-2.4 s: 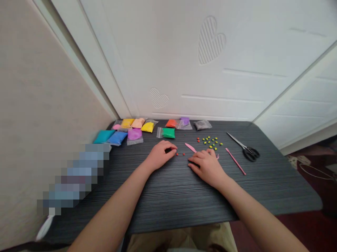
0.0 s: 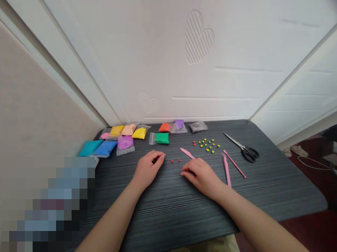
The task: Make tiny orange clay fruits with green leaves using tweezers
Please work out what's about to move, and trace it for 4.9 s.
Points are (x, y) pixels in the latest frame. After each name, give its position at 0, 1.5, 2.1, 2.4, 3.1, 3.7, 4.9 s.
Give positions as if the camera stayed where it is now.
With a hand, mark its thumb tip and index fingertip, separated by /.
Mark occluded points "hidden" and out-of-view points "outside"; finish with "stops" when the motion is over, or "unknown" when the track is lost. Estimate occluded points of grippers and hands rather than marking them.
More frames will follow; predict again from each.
right hand: (183, 176)/(184, 173) (186, 190)/(181, 176) (184, 193)/(179, 177) (184, 194)/(178, 177) (184, 199)/(177, 181) (184, 199)/(176, 182) (182, 202)/(175, 177)

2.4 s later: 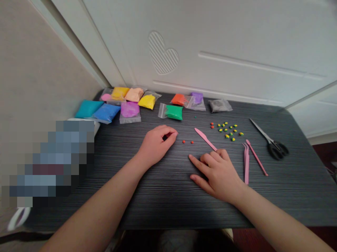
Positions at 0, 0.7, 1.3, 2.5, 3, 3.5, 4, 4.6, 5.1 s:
right hand: (194, 180)/(189, 159) (194, 185)/(187, 164) (194, 185)/(186, 164) (191, 188)/(186, 159) (191, 187)/(187, 158) unknown

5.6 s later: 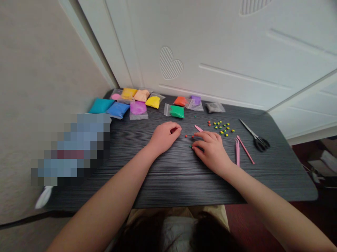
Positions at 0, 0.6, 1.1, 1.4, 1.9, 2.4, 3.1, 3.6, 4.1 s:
pink plastic clay knife: (200, 130) (200, 130) (200, 130) (200, 130) (200, 130) (200, 130) (200, 130) (203, 129) (213, 128)
thin green clay strip: (192, 147) (192, 147) (199, 146) (201, 146) (204, 139) (204, 145) stops
right hand: (195, 147)/(193, 147) (196, 148)/(194, 147) (203, 146)/(201, 145) (206, 145)/(204, 145) (210, 140)/(205, 139) (208, 144)/(206, 142) (210, 141)/(204, 141) (205, 132)/(208, 136) (212, 133)/(213, 135)

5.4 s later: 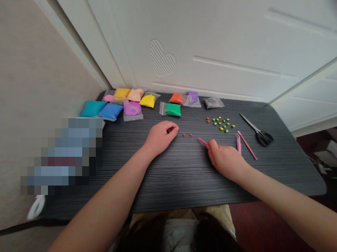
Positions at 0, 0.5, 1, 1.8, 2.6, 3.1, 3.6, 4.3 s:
pink plastic clay knife: (206, 144) (204, 144) (204, 145) (209, 146) (196, 138) (209, 133) stops
left hand: (177, 129)/(179, 131) (177, 129)/(179, 131) (177, 129)/(179, 131) (179, 130)/(181, 131) (190, 137)/(193, 135) (190, 143)/(192, 143) (195, 146)/(194, 146) (194, 147)/(197, 144)
right hand: (209, 149)/(212, 151) (208, 150)/(210, 150) (208, 151)/(210, 151) (212, 149)/(212, 151) (198, 143)/(198, 142) (210, 138)/(209, 137) (212, 134)/(208, 133) (212, 136)/(208, 132)

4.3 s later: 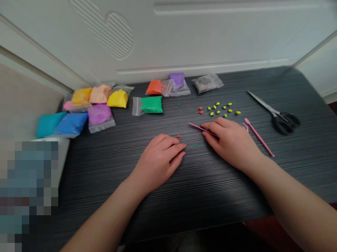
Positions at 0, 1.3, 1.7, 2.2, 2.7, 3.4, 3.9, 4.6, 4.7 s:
pink tweezers: (246, 127) (246, 127) (246, 127) (246, 127) (246, 127) (244, 148) (255, 151) (325, 194) (311, 201)
tiny orange clay fruit: (169, 138) (169, 138) (169, 138) (169, 137) (165, 131) (164, 132) (161, 128) (157, 112) (157, 112)
left hand: (183, 155)/(187, 148) (183, 152)/(185, 148) (169, 144)/(169, 131) (169, 140)/(171, 136) (164, 136)/(166, 132) (163, 135)/(165, 132) (160, 131)/(162, 129) (156, 113)/(159, 113) (158, 115)/(160, 114)
right hand: (207, 134)/(202, 128) (206, 135)/(202, 129) (209, 133)/(204, 128) (205, 134)/(198, 128) (255, 137)/(241, 131) (244, 159)/(244, 157) (262, 166)/(257, 164) (296, 192)/(318, 178) (301, 195)/(314, 183)

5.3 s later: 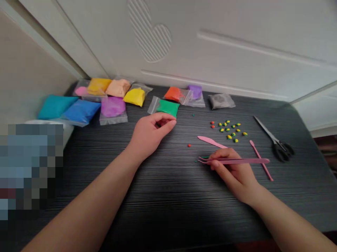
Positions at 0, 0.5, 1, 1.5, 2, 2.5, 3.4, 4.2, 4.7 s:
pink tweezers: (234, 161) (233, 175) (231, 176) (234, 164) (232, 164) (234, 152) (222, 147) (223, 154) (222, 155)
right hand: (213, 165)/(210, 162) (209, 174)/(207, 170) (207, 175)/(206, 170) (210, 170)/(209, 164) (209, 169)/(207, 162) (213, 161)/(214, 160) (205, 156)/(205, 155) (207, 165)/(204, 162) (206, 167)/(203, 163)

